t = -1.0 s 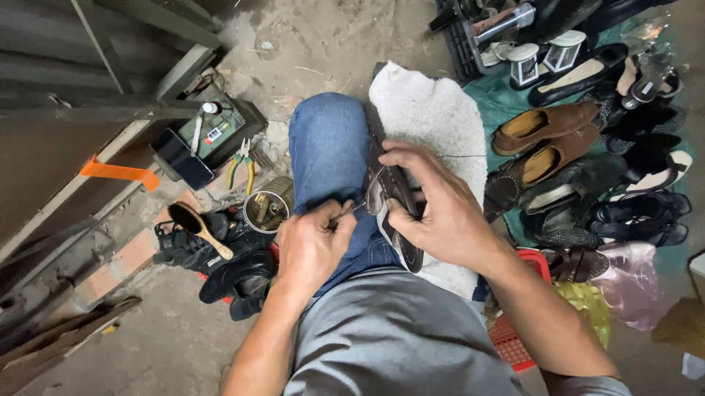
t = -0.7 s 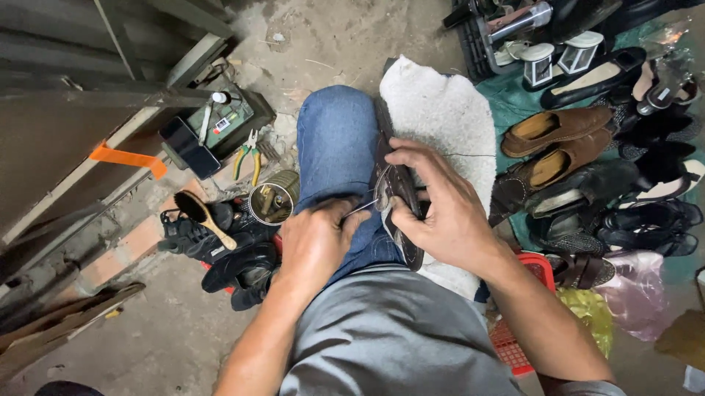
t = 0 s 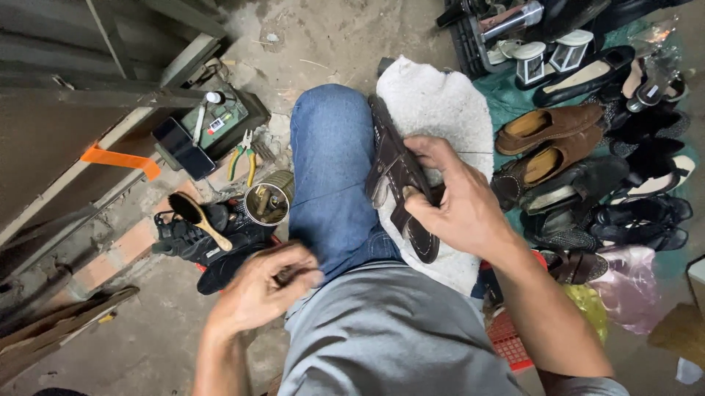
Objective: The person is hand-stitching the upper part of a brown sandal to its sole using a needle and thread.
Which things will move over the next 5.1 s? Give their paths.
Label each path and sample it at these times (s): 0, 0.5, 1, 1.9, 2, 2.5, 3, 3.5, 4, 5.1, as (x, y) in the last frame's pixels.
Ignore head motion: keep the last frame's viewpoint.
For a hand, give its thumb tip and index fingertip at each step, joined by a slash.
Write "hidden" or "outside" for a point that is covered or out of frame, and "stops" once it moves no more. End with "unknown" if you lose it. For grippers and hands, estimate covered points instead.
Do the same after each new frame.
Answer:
dark brown sandal: (401, 176) (406, 177) (389, 186) (381, 180) (382, 181) (391, 180) (396, 178) (414, 182) (419, 177) (422, 169)
stitching needle awl: (289, 275) (156, 296) (213, 254) (347, 235) (350, 233) (364, 231) (374, 233) (355, 190) (378, 178) (395, 165)
dark sewing thread: (336, 195) (334, 213) (329, 223) (415, 161) (411, 169) hidden hidden hidden hidden hidden
left hand: (321, 279)/(314, 275) (167, 289)/(174, 303) (222, 244)/(205, 233) (365, 225)/(374, 209) (368, 226)/(379, 204) (383, 226)/(393, 203) (391, 227)/(401, 207) (341, 221)/(346, 191) (364, 195)/(381, 163) (388, 188)/(399, 158)
right hand: (413, 196)/(407, 145) (422, 193)/(423, 180) (422, 193)/(404, 183) (402, 167)/(407, 175) (436, 175)/(440, 208) (408, 252)/(434, 176) (403, 244)/(431, 249) (442, 218)/(429, 186) (455, 215)/(434, 188) (467, 206)/(450, 200)

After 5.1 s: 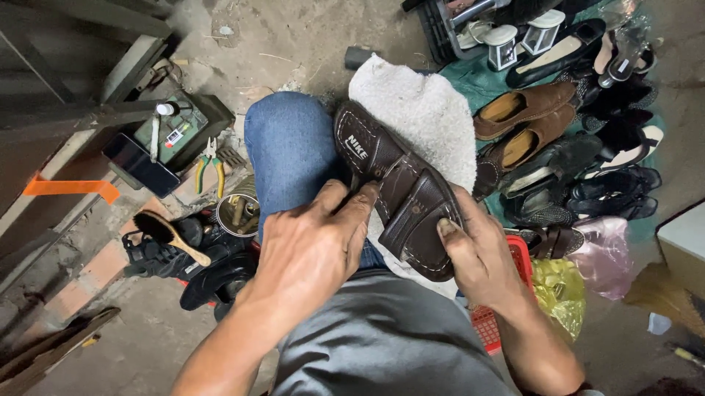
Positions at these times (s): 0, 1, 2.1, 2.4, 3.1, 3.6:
dark brown sandal: (398, 189) (387, 196) (378, 185) (378, 185) (356, 208) (367, 209)
stitching needle awl: (369, 192) (357, 206) (351, 201) (349, 204) (336, 199) (337, 201)
dark sewing thread: hidden hidden (455, 212) (455, 212) (392, 176) (389, 183)
left hand: (363, 219)/(372, 183) (338, 231)/(365, 195) (351, 213)/(364, 198) (351, 211)/(367, 191) (336, 205)/(337, 205) (346, 207)/(344, 205)
right hand: (447, 227)/(430, 220) (404, 254)/(404, 195) (389, 256)/(394, 192) (389, 255)/(393, 194) (418, 173)/(420, 147) (397, 197)/(384, 197)

